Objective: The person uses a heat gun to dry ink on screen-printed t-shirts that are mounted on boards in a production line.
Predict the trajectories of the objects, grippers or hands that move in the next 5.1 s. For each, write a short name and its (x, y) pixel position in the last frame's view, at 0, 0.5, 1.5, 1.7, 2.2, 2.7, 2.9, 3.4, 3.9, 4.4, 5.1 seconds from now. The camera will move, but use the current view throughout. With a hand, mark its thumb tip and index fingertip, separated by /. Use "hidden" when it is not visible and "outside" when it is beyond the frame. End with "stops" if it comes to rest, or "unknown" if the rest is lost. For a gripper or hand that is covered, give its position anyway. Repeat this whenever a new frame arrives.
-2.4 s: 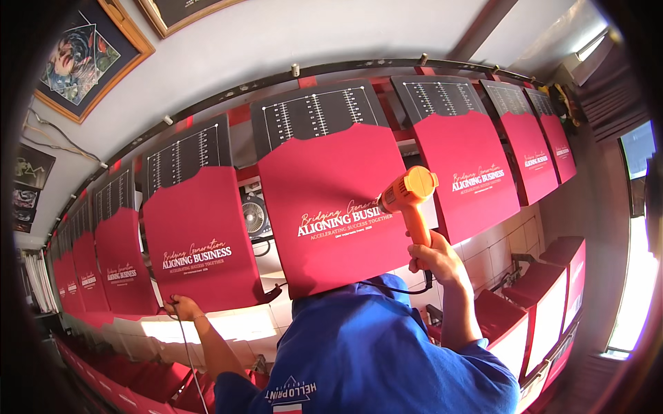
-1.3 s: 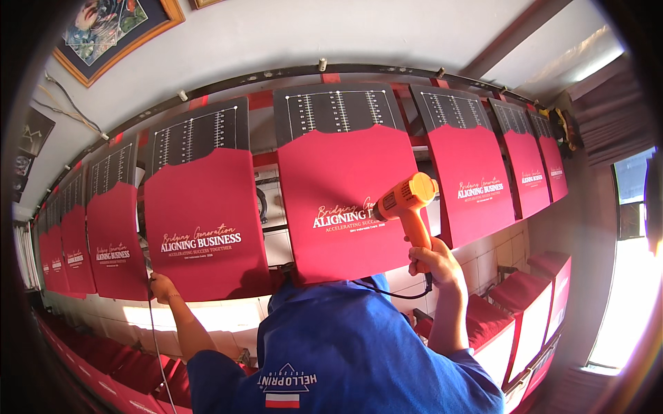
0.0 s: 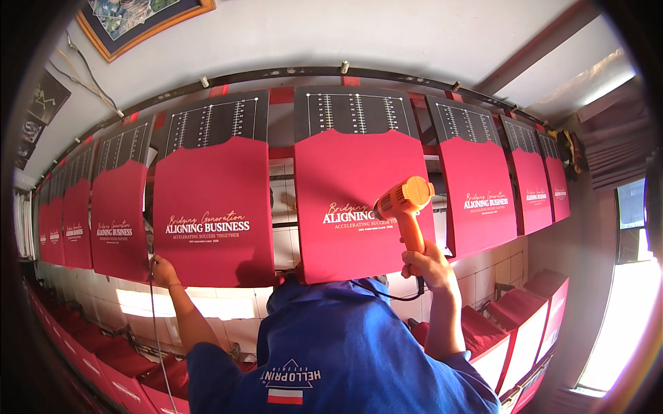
orange heat gun: (406, 204) (397, 201) (379, 198) (375, 198) (363, 199) (353, 200) (351, 199) (343, 202) (343, 203) (385, 218) (392, 223)
black power cord: (154, 321) (156, 322) (172, 333) (168, 335) (173, 334) (171, 338) (171, 336) (174, 333) (172, 336) (162, 324) (154, 314)
right hand: (405, 254)/(401, 244) (398, 252)/(395, 243) (387, 251)/(383, 241) (388, 252)/(381, 241) (380, 253)/(374, 241) (373, 252)/(368, 241) (368, 251)/(365, 242) (364, 254)/(360, 243) (362, 253)/(364, 250) (388, 269)/(386, 258) (388, 272)/(388, 267)

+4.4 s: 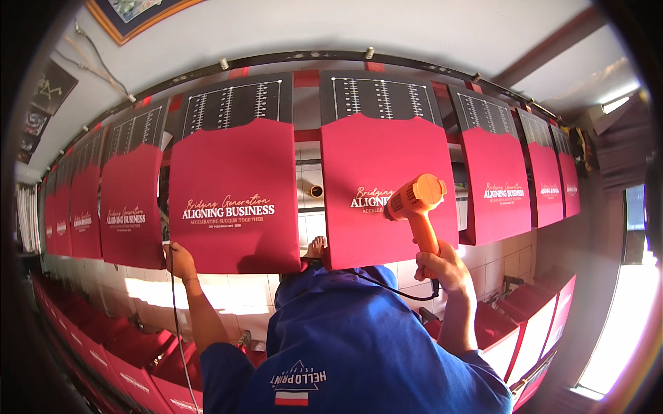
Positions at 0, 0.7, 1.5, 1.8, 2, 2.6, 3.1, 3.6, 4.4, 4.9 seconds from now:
orange heat gun: (416, 203) (422, 208) (445, 208) (451, 209) (451, 209) (339, 202) (271, 195) (275, 197) (269, 205) (259, 205)
black power cord: (175, 314) (166, 304) (166, 304) (172, 299) (170, 303) (168, 319) (121, 307) (119, 292) stops
left hand: (171, 242)/(171, 246) (166, 236)/(173, 246) (167, 236)/(168, 241) (169, 238)/(165, 239) (167, 240)/(163, 243) (168, 271)/(179, 274) (114, 263)/(123, 261) (112, 254)/(123, 251) stops
right hand: (420, 254)/(415, 243) (418, 257)/(417, 253) (433, 255)/(431, 244) (442, 252)/(438, 242) (442, 251)/(438, 242) (341, 259)/(338, 251) (255, 248)/(265, 248) (258, 247)/(268, 242) (257, 260)/(268, 249) (249, 259)/(260, 249)

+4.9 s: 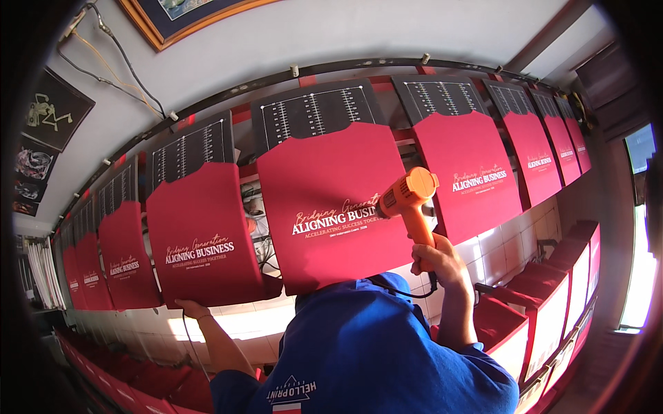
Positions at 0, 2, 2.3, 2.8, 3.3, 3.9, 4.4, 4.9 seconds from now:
orange heat gun: (409, 198) (375, 200) (370, 201) (377, 207) (356, 206) (356, 211) (349, 208) (342, 207)
black power cord: (192, 344) (197, 345) (196, 345) (177, 340) stops
left hand: (174, 298)/(183, 291) (178, 298)/(190, 296) (179, 297)/(189, 296) (163, 293)/(166, 301) (162, 295)/(170, 297) stops
right hand: (416, 248)/(411, 239) (384, 253)/(382, 245) (376, 254)/(375, 244) (380, 258)/(381, 252) (366, 256)/(365, 250) (359, 264)/(362, 254) (354, 261)/(356, 252) (348, 262)/(350, 249)

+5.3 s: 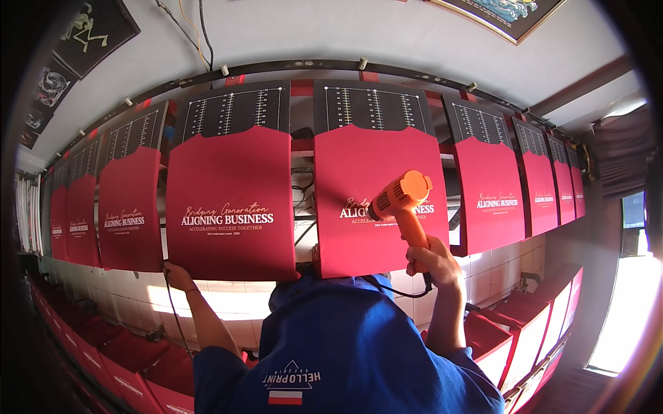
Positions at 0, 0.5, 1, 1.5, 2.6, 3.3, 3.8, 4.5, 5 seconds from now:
orange heat gun: (402, 201) (395, 200) (387, 201) (378, 202) (364, 203) (372, 199) (402, 211) (412, 217) (424, 218)
right hand: (409, 249)/(403, 242) (405, 250)/(400, 244) (399, 252)/(393, 240) (394, 254)/(389, 244) (380, 254)/(382, 255) (385, 251)/(383, 248) (404, 262)/(404, 260) (413, 266)/(411, 267) (428, 264)/(426, 266)

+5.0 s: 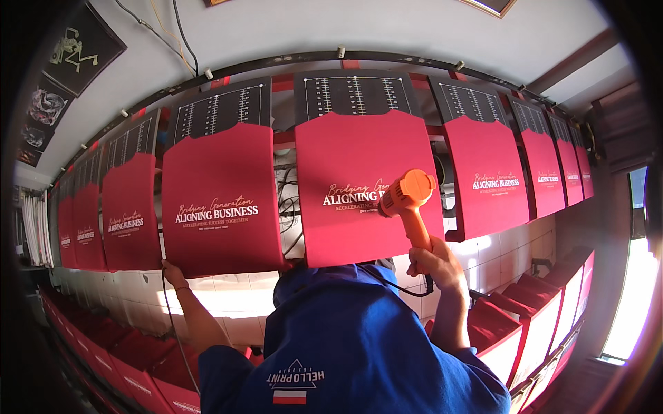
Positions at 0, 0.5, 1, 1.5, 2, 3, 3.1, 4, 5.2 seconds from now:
orange heat gun: (407, 200) (426, 197) (425, 202) (296, 235) (174, 215) (152, 208) (155, 207) (164, 205) (172, 206)
black power cord: (171, 316) (166, 312) (200, 292) (160, 287) (115, 286) (101, 299) (101, 300) (95, 299) (98, 276)
left hand: (161, 256)/(170, 259) (160, 255)/(167, 256) (167, 301)/(171, 299) (95, 312)/(110, 310) unknown
right hand: (413, 249)/(413, 251) (429, 245)/(424, 241) (430, 245)/(424, 247) (310, 284)/(307, 271) (179, 251)/(188, 238) (154, 238)/(164, 233) (157, 236)/(166, 231) (166, 236)/(177, 229) (175, 235)/(185, 230)

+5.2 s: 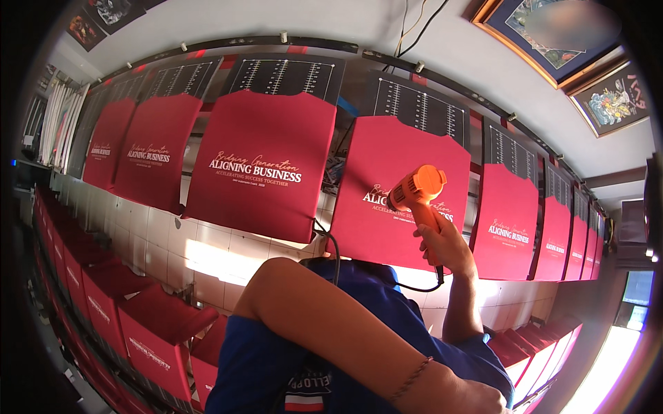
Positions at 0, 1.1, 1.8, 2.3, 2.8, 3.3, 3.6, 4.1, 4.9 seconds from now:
orange heat gun: (417, 193) (431, 194) (441, 200) (447, 199) (452, 208) (455, 208) (460, 208) (466, 213) (475, 210)
black power cord: (337, 264) (361, 263) (354, 258) stops
left hand: outside (461, 356)/(479, 344) (300, 259)/(299, 263) (364, 215)/(370, 193) (388, 202)/(387, 174) (389, 197)/(386, 170) (386, 189)/(382, 162) (386, 205)/(385, 177) (375, 216)/(373, 188)
right hand: (421, 226)/(419, 221) (432, 228)/(429, 222) (438, 235)/(437, 232) (441, 231)/(440, 231) (445, 240)/(442, 238) (448, 239)/(446, 238) (450, 239)/(447, 239) (455, 242)/(452, 242) (467, 239)/(463, 238)

